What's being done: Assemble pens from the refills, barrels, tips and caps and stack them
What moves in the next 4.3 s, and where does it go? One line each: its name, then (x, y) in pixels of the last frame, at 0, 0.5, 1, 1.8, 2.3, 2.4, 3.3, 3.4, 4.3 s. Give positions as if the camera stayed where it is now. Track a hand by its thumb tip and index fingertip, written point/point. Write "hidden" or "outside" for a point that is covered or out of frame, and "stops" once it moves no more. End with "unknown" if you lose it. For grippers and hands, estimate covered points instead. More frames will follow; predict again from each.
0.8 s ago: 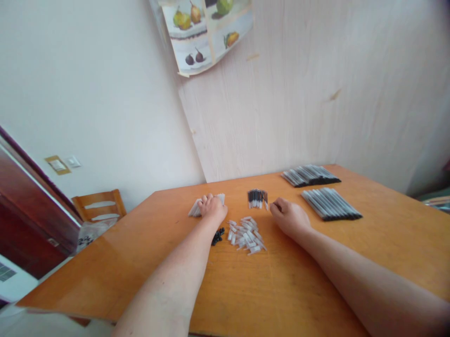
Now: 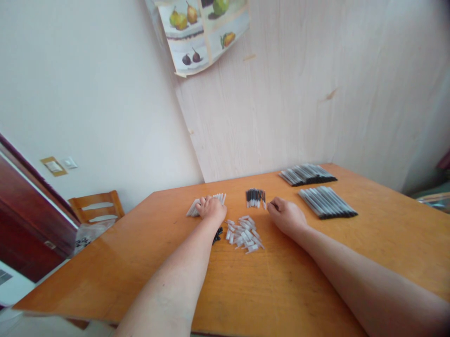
translucent pen barrel: (217, 198) (218, 190) (211, 193) (202, 204) (200, 203) (201, 203) (217, 201) (217, 201) (224, 208)
black ink refill: hidden hidden hidden (261, 197) (263, 196) (263, 192) (238, 195) (239, 196) (234, 204)
left hand: (221, 206)/(217, 204) (216, 199)/(213, 201) (207, 196)/(205, 194) (190, 191)/(194, 194) (195, 193)/(199, 194) (200, 194)/(201, 195) (222, 204)/(225, 201) (222, 205)/(225, 201) (228, 212)/(234, 209)
right hand: (270, 205)/(272, 213) (271, 204)/(273, 212) (275, 205)/(275, 208) (264, 202)/(270, 204) (267, 201)/(271, 204) (269, 198)/(272, 202) (254, 192)/(256, 188) (255, 193)/(256, 189) (243, 197)/(250, 200)

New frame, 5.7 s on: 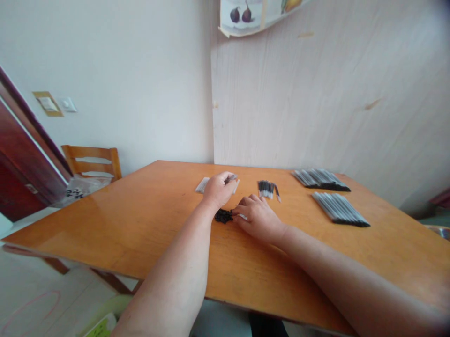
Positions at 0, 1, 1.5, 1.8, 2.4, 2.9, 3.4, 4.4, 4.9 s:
translucent pen barrel: (231, 179) (231, 179) (233, 181) (240, 185) (245, 189) (244, 191) (246, 192) stops
small black pen tip: hidden (232, 216) (233, 212) (254, 186) stops
left hand: (236, 180)/(237, 183) (235, 182)/(237, 182) (237, 183)/(239, 183) (244, 188)/(246, 187) (250, 191)/(253, 192) (251, 193)/(253, 195) (252, 193)/(254, 197) (256, 196)/(256, 201) (257, 195)/(258, 198)
right hand: (237, 218)/(234, 218) (237, 222)/(235, 220) (238, 214)/(237, 214) (258, 189)/(253, 191) (260, 189)/(254, 189) (259, 189)/(254, 189) (259, 190)/(253, 191) (260, 189)/(263, 198) (262, 186)/(262, 190)

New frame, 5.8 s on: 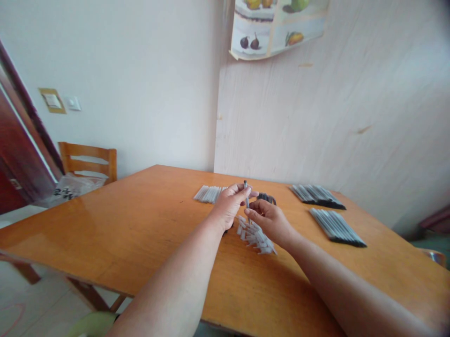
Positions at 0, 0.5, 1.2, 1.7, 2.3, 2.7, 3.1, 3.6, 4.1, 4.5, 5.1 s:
left hand: (251, 188)/(251, 191) (241, 183)/(238, 188) (239, 185)/(241, 186) (241, 186)/(238, 187) (240, 186)/(238, 187) (242, 186)/(240, 186) (241, 187)/(239, 188) (243, 187)/(242, 188) (243, 188)/(241, 189) (243, 187)/(241, 189) (252, 194)/(252, 196)
right hand: (247, 211)/(249, 213) (247, 212)/(251, 218) (251, 209)/(248, 217) (251, 207)/(254, 214) (251, 208)/(255, 214) (255, 209)/(253, 216) (251, 209)/(253, 214) (255, 209)/(256, 217) (253, 210)/(254, 216) (253, 209)/(254, 215) (256, 206)/(255, 213)

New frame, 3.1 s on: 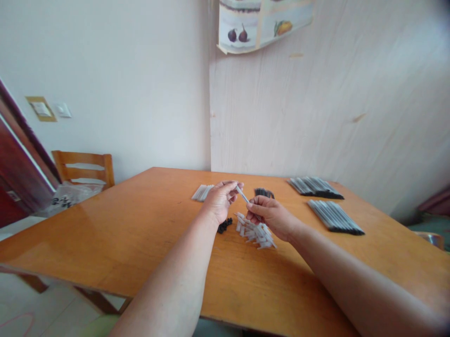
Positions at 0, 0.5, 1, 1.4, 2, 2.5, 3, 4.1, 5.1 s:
small black pen tip: (236, 185) (237, 184) (236, 185) (237, 184) (238, 183) (226, 180) stops
left hand: (237, 183)/(235, 185) (239, 184)/(238, 185) (239, 184)/(237, 186) (239, 184)/(238, 186) (248, 190)/(249, 192) (238, 185)/(236, 188) stops
right hand: (248, 205)/(250, 210) (252, 205)/(253, 212) (250, 206)/(251, 212) (250, 205)/(251, 210) (252, 202)/(253, 209) (265, 216)/(267, 217) (265, 219)/(268, 222) (269, 215)/(269, 218) (268, 209)/(268, 208)

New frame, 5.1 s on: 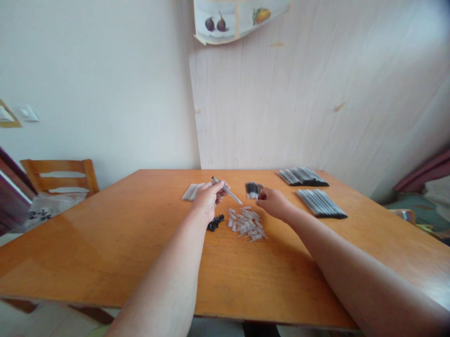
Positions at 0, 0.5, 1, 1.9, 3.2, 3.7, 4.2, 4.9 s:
translucent pen barrel: (228, 191) (223, 185) (222, 183) (228, 186) (230, 185) (229, 184) (230, 184) (236, 187)
small black pen tip: (213, 178) (206, 178) (204, 179) (209, 180) (211, 179) (210, 178) (209, 176) (248, 195)
clear pen cap: (258, 197) (251, 191) (250, 191) (249, 191) (250, 190) (247, 190) (248, 189) (224, 178)
left hand: (225, 183)/(224, 185) (219, 180)/(218, 183) (218, 179)/(217, 181) (224, 181)/(223, 184) (227, 181)/(225, 184) (226, 180)/(224, 183) (228, 180)/(226, 182) (240, 192)/(243, 186)
right hand: (258, 203)/(258, 202) (254, 192)/(253, 191) (251, 194)/(251, 193) (249, 193)/(250, 193) (250, 191)/(251, 193) (247, 193)/(250, 193) (247, 191)/(249, 192) (248, 185)/(251, 193)

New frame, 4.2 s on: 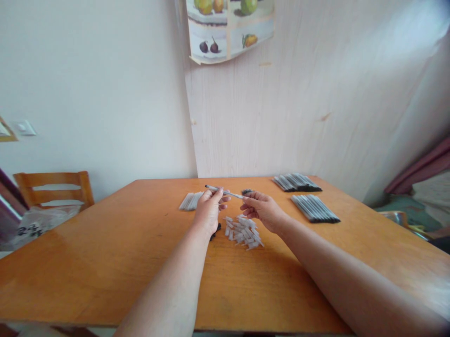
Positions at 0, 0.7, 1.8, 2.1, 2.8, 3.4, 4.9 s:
translucent pen barrel: (226, 193) (232, 196) (309, 187) (317, 202) (319, 203) (320, 205) hidden
small black pen tip: (206, 185) (244, 203) hidden hidden hidden hidden hidden
clear pen cap: (244, 198) (220, 188) (302, 177) (309, 191) (312, 196) hidden hidden
left hand: (224, 190)/(222, 191) (236, 201)/(239, 195) (231, 197)/(231, 187) (230, 197)/(229, 189) (230, 197)/(229, 190) (230, 196)/(229, 191) (198, 192)/(198, 193)
right hand: (243, 199)/(246, 200) (244, 193)/(247, 202) (323, 199)/(323, 204) (328, 210)/(329, 212) (330, 214)/(331, 216) (336, 211)/(335, 215) (231, 203)/(226, 202)

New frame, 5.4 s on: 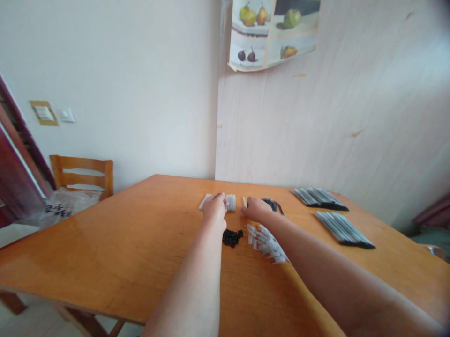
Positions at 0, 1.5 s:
left hand: (226, 194)/(225, 195) (249, 205)/(247, 207)
right hand: (245, 209)/(248, 207) (283, 218)/(287, 220)

